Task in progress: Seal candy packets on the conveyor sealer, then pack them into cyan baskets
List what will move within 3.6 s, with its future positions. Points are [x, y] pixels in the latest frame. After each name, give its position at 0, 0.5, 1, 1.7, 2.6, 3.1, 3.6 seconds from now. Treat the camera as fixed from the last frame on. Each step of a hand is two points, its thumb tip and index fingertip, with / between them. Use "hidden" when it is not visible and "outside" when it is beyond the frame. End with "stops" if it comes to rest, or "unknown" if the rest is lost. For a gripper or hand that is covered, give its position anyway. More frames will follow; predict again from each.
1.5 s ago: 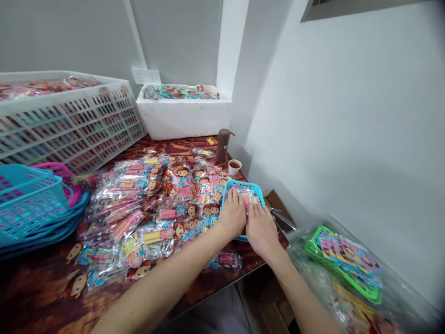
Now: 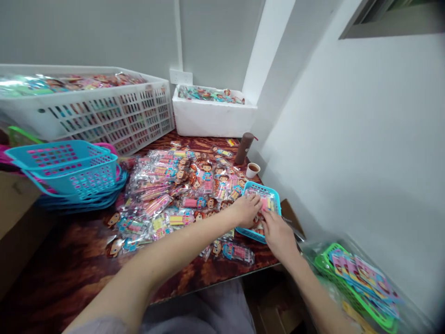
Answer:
bunch of cartoon candy packets: [261, 210] [255, 212] [250, 216] [256, 213] stops
stack of clear pink candy packets: [161, 170] [161, 170] [161, 170] [161, 170] [167, 177] [172, 179] [170, 183]
left hand: [257, 223]/[261, 203] [241, 208]/[246, 200] [180, 249]/[189, 237] [142, 254]/[151, 240] [145, 197]/[151, 190] [156, 197]/[161, 192] [156, 209]/[158, 206]
right hand: [264, 219]/[260, 213] [249, 208]/[247, 196] [251, 203]/[248, 194] [150, 187]/[152, 168] [171, 163]/[168, 160] [172, 175]/[177, 167] [175, 178]/[181, 172]

